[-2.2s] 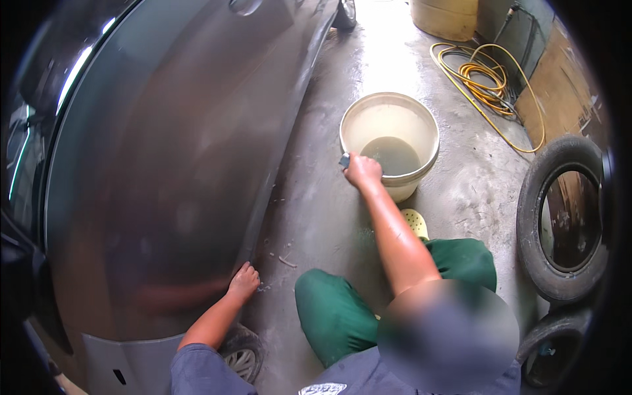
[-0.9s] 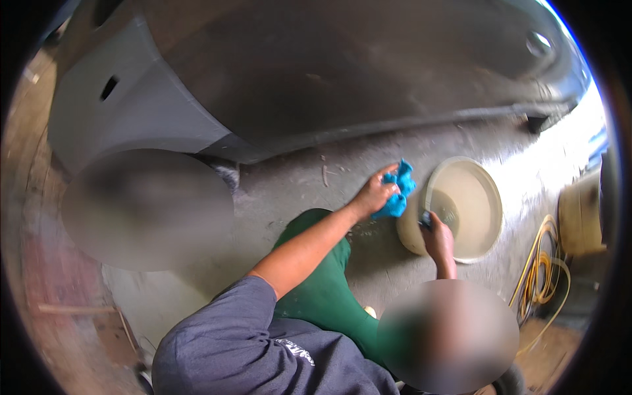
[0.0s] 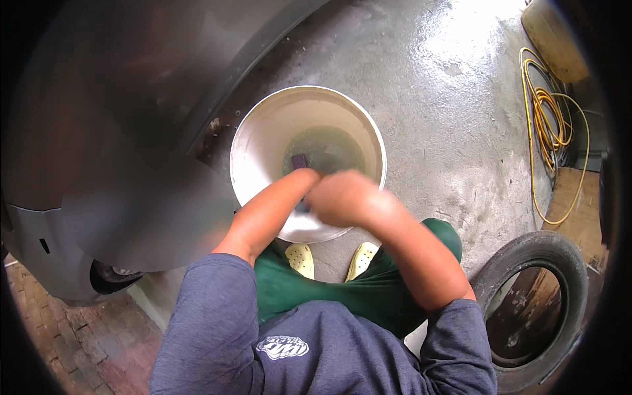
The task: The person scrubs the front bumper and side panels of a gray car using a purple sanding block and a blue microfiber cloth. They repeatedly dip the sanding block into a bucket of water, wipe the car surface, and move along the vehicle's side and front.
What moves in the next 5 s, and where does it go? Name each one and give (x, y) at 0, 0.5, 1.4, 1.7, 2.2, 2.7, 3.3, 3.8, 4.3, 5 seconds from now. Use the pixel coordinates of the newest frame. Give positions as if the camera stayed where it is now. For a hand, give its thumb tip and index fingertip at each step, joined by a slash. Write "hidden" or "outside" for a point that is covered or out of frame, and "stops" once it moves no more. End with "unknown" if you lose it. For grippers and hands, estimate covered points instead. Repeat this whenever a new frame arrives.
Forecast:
blue microfiber cloth: (302, 206) (306, 183) stops
purple sanding block: (299, 162) (299, 162) (299, 162) (299, 162) (299, 162) (299, 162) (299, 162) (299, 162) (299, 162) (312, 138)
yellow-backed black sandpaper sheet: hidden hidden (340, 191) (304, 161) (307, 130) (317, 136) (317, 107) (310, 110) (302, 103) (292, 106)
long dark sanding stick: hidden hidden (339, 171) (287, 142) (271, 134) (274, 139) (277, 146) stops
folded dark gray sandpaper: (339, 119) (335, 109) (337, 102) (323, 112) (324, 148) (326, 144) (319, 138) stops
left hand: (330, 198)/(328, 194) (339, 197)/(341, 190) (341, 181)/(346, 169) (290, 138)/(297, 134) (280, 116)/(288, 113) (300, 144)/(323, 128) (294, 122)/(293, 114) (284, 114)/(288, 106) (283, 114)/(283, 110) (284, 109)/(290, 104)
right hand: (324, 211)/(327, 210) (345, 121)/(338, 104) (343, 113)/(344, 101) (336, 123)/(336, 110) (321, 130)/(321, 128) (330, 133)/(328, 129) (339, 97)/(330, 96) (339, 98)/(335, 97) (327, 108)/(328, 99) (327, 130)/(327, 130)

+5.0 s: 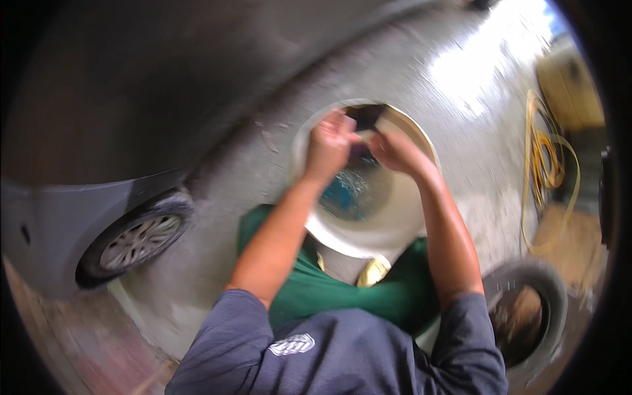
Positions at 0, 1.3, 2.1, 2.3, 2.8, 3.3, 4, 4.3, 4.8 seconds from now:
blue microfiber cloth: (344, 195) (344, 195) (344, 195) (344, 195) (344, 195) (344, 195) (321, 195) (341, 207) (361, 249)
purple sanding block: (361, 150) (397, 138) (389, 130) (384, 127) (386, 125) (369, 123) (390, 158) (411, 212) (396, 220)
yellow-backed black sandpaper sheet: (363, 117) (392, 117) (396, 115) (392, 112) (401, 115) (369, 120) (394, 158) (420, 213) (404, 218)
left hand: (356, 118)/(361, 114) (378, 125)/(381, 112) (370, 128)/(385, 123) (367, 128)/(382, 127) (375, 115)/(384, 113) (363, 131)/(370, 138) (316, 215)/(313, 208) (341, 218)/(325, 207) (358, 302)/(331, 239)
right hand: (379, 146)/(375, 146) (400, 140)/(394, 123) (382, 140)/(398, 112) (378, 140)/(393, 111) (412, 120)/(412, 103) (377, 139)/(378, 124) (402, 178)/(409, 161) (408, 218)/(415, 200) (406, 215)/(396, 210)

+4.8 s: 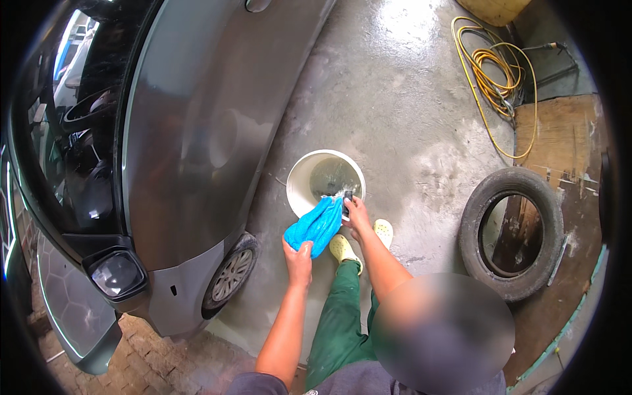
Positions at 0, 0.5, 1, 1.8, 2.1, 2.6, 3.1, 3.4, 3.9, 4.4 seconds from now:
blue microfiber cloth: (315, 225) (319, 216) (310, 229) (323, 217) (309, 227) (249, 232) (219, 283) (205, 237) (140, 174) (170, 39)
purple sanding block: (347, 201) (323, 191) (334, 207) (330, 188) (348, 195) (295, 249) (434, 304) (455, 318) (486, 313) (507, 192)
yellow-backed black sandpaper sheet: (348, 199) (322, 189) (335, 204) (331, 186) (351, 194) (297, 246) (436, 302) (457, 314) (488, 311) (508, 190)
left hand: (311, 242)/(297, 227) (325, 215)/(315, 206) (311, 226)/(306, 211) (321, 213)/(312, 205) (309, 216)/(310, 207) (243, 209)/(257, 208) (203, 270)/(222, 259) (214, 225)/(197, 204) (167, 162)/(131, 166) (203, 51)/(175, 26)
right hand: (345, 199)/(344, 197) (318, 200)/(320, 191) (331, 199)/(331, 199) (322, 193)/(332, 184) (340, 196)/(351, 187) (302, 257)/(309, 246) (428, 304)/(432, 299) (453, 314)/(455, 312) (481, 312)/(484, 308) (503, 195)/(505, 190)

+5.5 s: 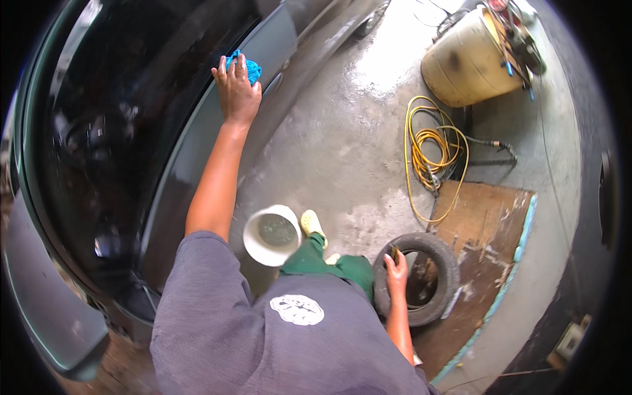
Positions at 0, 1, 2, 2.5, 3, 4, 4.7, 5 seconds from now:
blue microfiber cloth: (244, 68) (303, 248) (309, 255) (309, 250) (306, 250) (286, 283) (320, 237) (316, 215)
purple sanding block: (392, 254) (288, 246) (301, 248) (302, 242) (300, 242) (281, 278) (317, 213) (306, 188)
yellow-backed black sandpaper sheet: (394, 253) (287, 245) (294, 244) (296, 237) (295, 237) (278, 276) (312, 198) (303, 176)
folded dark gray sandpaper: hidden hidden (279, 245) (279, 245) (275, 253) (262, 278) (283, 174) (394, 68)
left hand: (255, 81)/(245, 56) (285, 247)/(286, 241) (300, 258)/(300, 243) (304, 249)/(300, 237) (304, 246)/(297, 238) (291, 282)/(282, 279) (322, 224)/(296, 197) (316, 193)/(285, 172)
right hand: (385, 256)/(392, 247) (289, 238)/(286, 236) (278, 227)/(281, 227) (275, 226)/(273, 226) (294, 225)/(291, 225) (264, 262)/(263, 264) (280, 176)/(274, 173) (389, 58)/(381, 51)

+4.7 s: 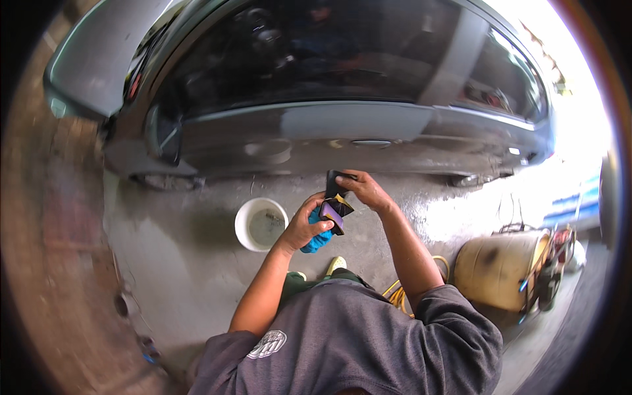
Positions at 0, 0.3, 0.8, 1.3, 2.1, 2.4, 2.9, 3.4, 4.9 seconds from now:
blue microfiber cloth: (317, 233) (326, 223) (247, 261) (245, 237) (249, 216) (243, 221) (240, 221) stops
purple sanding block: (332, 218) (339, 203) (257, 241) (259, 224) (264, 205) (258, 210) stops
yellow-backed black sandpaper sheet: (340, 207) (345, 196) (258, 239) (261, 223) (266, 205) (260, 210) stops
folded dark gray sandpaper: (338, 183) (449, 194) (485, 249) (470, 269) (428, 117) (431, 115) (431, 112) (419, 115) (423, 116)
left hand: (330, 224)/(331, 200) (342, 211)/(338, 184) (258, 241)/(249, 238) (260, 223)/(254, 223) (266, 205)/(258, 205) (261, 210)/(253, 210) (259, 210)/(250, 210) (256, 208)/(247, 207) (258, 207)/(246, 205)
right hand: (336, 181)/(332, 179) (452, 188)/(452, 182) (497, 245)/(490, 239) (469, 266)/(471, 262) (423, 122)/(428, 115) (427, 120)/(430, 113) (429, 121)/(431, 111) (421, 122)/(418, 110) (422, 124)/(423, 112)

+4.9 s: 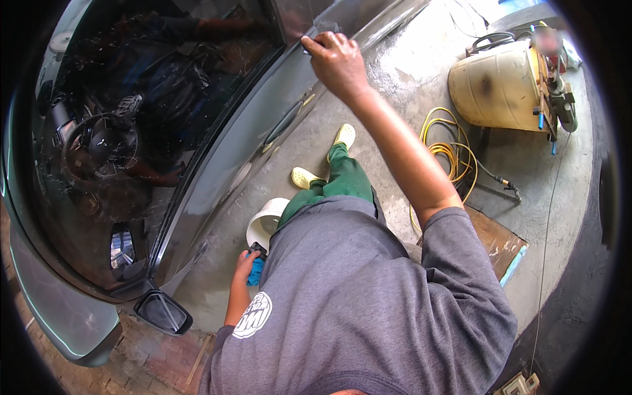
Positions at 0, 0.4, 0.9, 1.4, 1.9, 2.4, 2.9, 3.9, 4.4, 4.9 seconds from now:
blue microfiber cloth: (256, 271) (256, 269) (256, 269) (262, 270) (294, 306) (288, 338) (273, 360) (213, 371) (188, 362) (180, 360)
purple sanding block: (258, 250) (259, 247) (259, 248) (260, 252) (279, 297) (268, 334) (259, 354) (204, 362) (178, 350) (176, 348)
yellow-backed black sandpaper sheet: (259, 248) (260, 245) (260, 246) (260, 249) (278, 295) (265, 332) (256, 354) (203, 362) (177, 352) (173, 349)
folded dark gray sandpaper: (308, 49) (288, 65) (278, 81) (297, 111) (390, 178) (297, 252) (260, 342) (203, 362) (177, 352) (173, 349)
left hand: (258, 251)/(249, 251) (260, 249)/(252, 247) (261, 250)/(256, 250) (262, 252)/(257, 253) (277, 298)/(279, 296) (270, 338)/(267, 331) (259, 357)/(257, 352) (216, 367)/(202, 368) (192, 357)/(175, 358) (183, 355)/(169, 353)
right hand: (317, 55)/(304, 41) (300, 70)/(282, 61) (288, 84)/(271, 77) (303, 118)/(287, 101) (382, 172)/(384, 173) (292, 250)/(291, 249) (264, 348)/(252, 336) (199, 358)/(201, 357) (171, 347)/(175, 351) (169, 343)/(172, 347)

